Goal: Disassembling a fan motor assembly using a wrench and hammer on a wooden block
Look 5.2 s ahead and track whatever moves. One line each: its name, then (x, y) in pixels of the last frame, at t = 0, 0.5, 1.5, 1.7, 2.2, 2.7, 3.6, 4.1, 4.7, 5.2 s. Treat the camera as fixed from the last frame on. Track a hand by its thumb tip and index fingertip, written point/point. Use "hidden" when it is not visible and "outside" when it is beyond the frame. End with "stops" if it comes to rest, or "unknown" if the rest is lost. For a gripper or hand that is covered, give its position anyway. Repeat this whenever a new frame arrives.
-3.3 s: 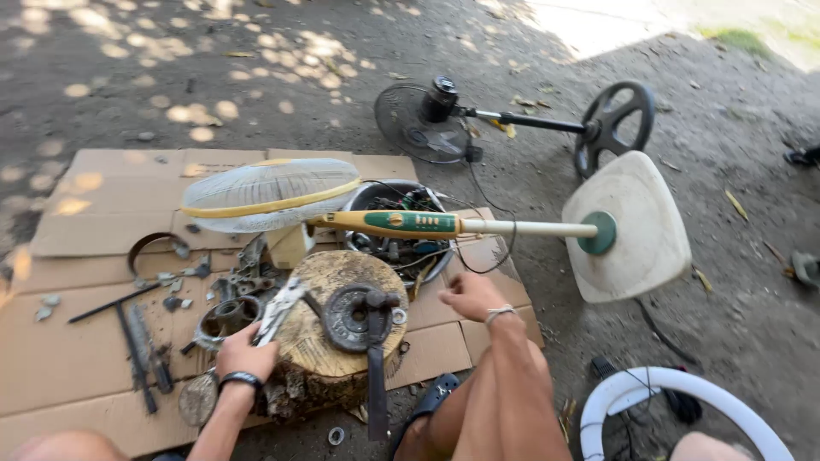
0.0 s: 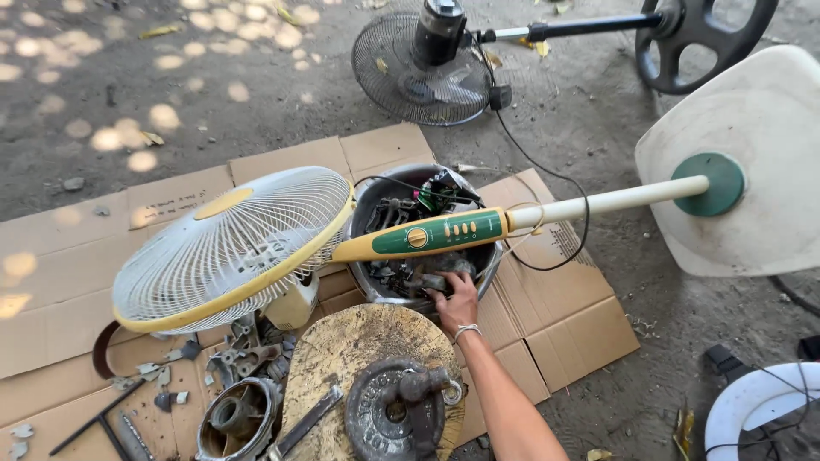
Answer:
rusty pipe with gray fitting: (436, 282) (519, 410) outside outside outside outside outside outside outside outside
right hand: (430, 292)/(438, 276) (542, 422)/(509, 416) outside outside outside outside outside outside outside outside

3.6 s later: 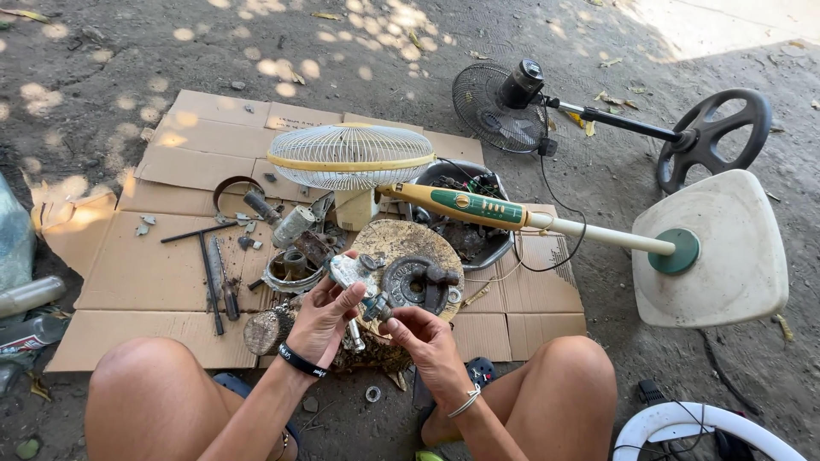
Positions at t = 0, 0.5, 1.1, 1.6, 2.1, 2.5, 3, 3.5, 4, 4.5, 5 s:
ball-peen hammer: (429, 314) (429, 314) (429, 314) (429, 314) (429, 314) (429, 314) (429, 314) (426, 319) (447, 314) (424, 333) (443, 286)
blue and silver round regulator: (355, 277) (352, 277) (359, 282) (362, 280) (375, 293) (373, 303) (379, 323) (352, 314) (356, 319) stops
rusty pipe with gray fitting: (291, 225) (286, 227) (293, 222) (292, 224) (318, 235) (352, 243) (423, 279) (385, 261) (386, 295) (389, 299) (388, 301)
left hand: (362, 293)/(358, 254) (356, 291)/(354, 250) (363, 308)/(363, 250) (366, 309)/(366, 250) (390, 322)/(379, 261) (400, 325)/(382, 294) (398, 341)/(379, 293) (370, 332)/(339, 299) (361, 340)/(339, 312) (346, 330)/(345, 317) (367, 327)/(350, 320)
right hand: (390, 325)/(385, 317) (389, 329)/(389, 312) (387, 338)/(398, 320) (387, 334)/(392, 311) (389, 327)/(391, 301) (392, 335)/(401, 296) (425, 315)/(423, 280) (414, 353)/(443, 334) (435, 325)/(435, 341) (414, 353)/(418, 365) (427, 317)/(427, 323)

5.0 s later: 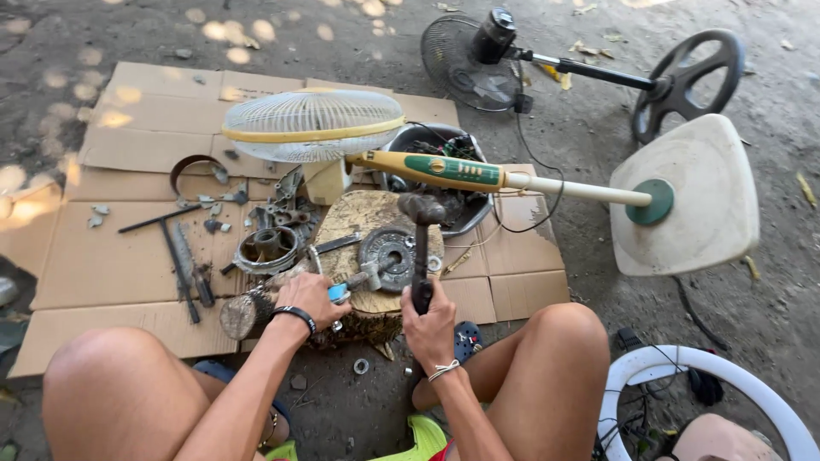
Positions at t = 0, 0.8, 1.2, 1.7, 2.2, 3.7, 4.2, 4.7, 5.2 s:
silver locking pliers: (331, 246) (331, 246) (331, 246) (331, 246) (331, 246) (315, 262) (323, 253) (360, 256) (362, 257)
ball-peen hammer: (422, 256) (404, 290) (418, 298) (426, 305) (427, 305) (407, 243) (408, 280) stops
blue and silver round regulator: (337, 293) (340, 290) (338, 291) (369, 268) (370, 252) (332, 257) stops
rusty pipe with gray fitting: (366, 275) (368, 274) (367, 274) (397, 252) (399, 243) (377, 256) (377, 256) hidden hidden
left hand: (346, 303)/(328, 297) (350, 301)/(327, 295) (344, 298)/(327, 302) (369, 277)/(351, 272) (363, 266)/(352, 247) (313, 285)/(298, 277) (330, 271)/(304, 273) (364, 276)/(340, 272) (365, 275)/(341, 262)
right hand: (405, 288)/(406, 294) (396, 321)/(399, 324) (405, 328)/(410, 331) (406, 305)/(411, 309) (411, 310)/(413, 312) (399, 278)/(404, 272) (404, 316)/(409, 311) (403, 317)/(405, 317) (401, 317)/(405, 317)

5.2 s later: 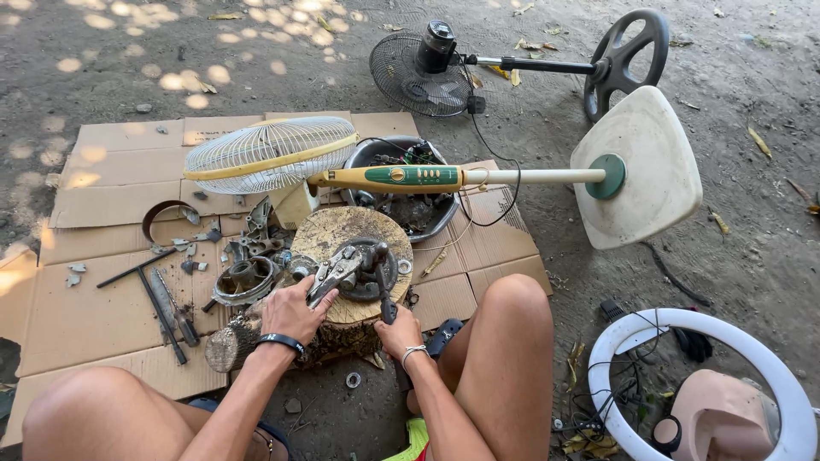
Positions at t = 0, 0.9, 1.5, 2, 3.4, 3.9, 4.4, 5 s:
silver locking pliers: (333, 274) (331, 279) (340, 282) (349, 278) (340, 275) (335, 280) (348, 278) (344, 269)
ball-peen hammer: (383, 289) (384, 289) (386, 288) (394, 286) (393, 298) (394, 303) (416, 295) (401, 308)
left hand: (334, 290)/(311, 282) (317, 309)/(306, 304) (313, 314)/(314, 297) (321, 302)/(321, 304) (319, 297)/(318, 298) (323, 303)/(318, 308) (326, 300)/(323, 303) (334, 293)/(333, 295)
right hand: (379, 327)/(383, 326) (380, 326)/(383, 325) (381, 328)/(383, 326) (394, 328)/(395, 323) (399, 343)/(400, 338) (399, 345)/(400, 342) (410, 338)/(418, 325) (404, 347)/(407, 338)

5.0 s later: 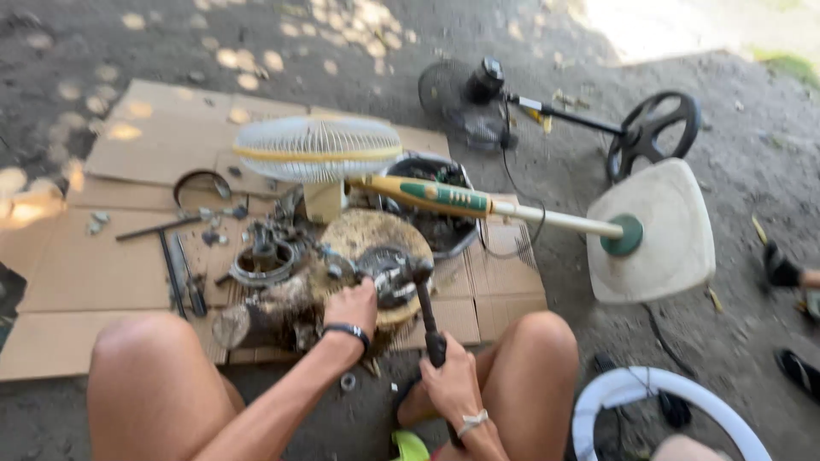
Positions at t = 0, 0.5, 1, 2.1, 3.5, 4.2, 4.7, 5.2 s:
ball-peen hammer: (430, 323) (504, 264) (429, 323) (464, 342) (505, 261) (455, 315) (536, 274) (445, 324)
left hand: (362, 296)/(361, 298) (358, 300)/(355, 301) (355, 301)/(353, 302) (349, 300)/(344, 303) (357, 302)/(352, 305) (359, 297)/(354, 301) (363, 304)/(358, 305) (363, 299)/(360, 303)
right hand: (428, 361)/(431, 353) (485, 314)/(497, 328) (429, 365)/(431, 365) (450, 380)/(450, 371) (468, 309)/(477, 309) (443, 357)/(449, 345) (480, 304)/(486, 304) (440, 366)/(442, 356)

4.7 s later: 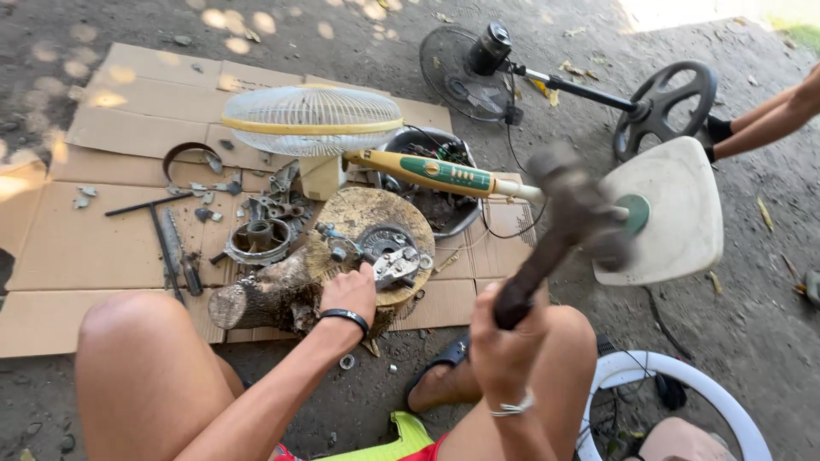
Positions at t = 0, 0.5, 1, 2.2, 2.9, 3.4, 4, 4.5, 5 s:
ball-peen hammer: (545, 256) (446, 305) (592, 239) (434, 309) (531, 251) (435, 305) (551, 255) (427, 312) (554, 245)
right hand: (484, 287)/(491, 286) (440, 347)/(442, 336) (514, 293)/(529, 293) (431, 348)/(435, 350) (487, 294)/(494, 310) (434, 346)/(438, 346) (494, 295)/(501, 313) (425, 355)/(427, 343) (498, 292)/(508, 295)

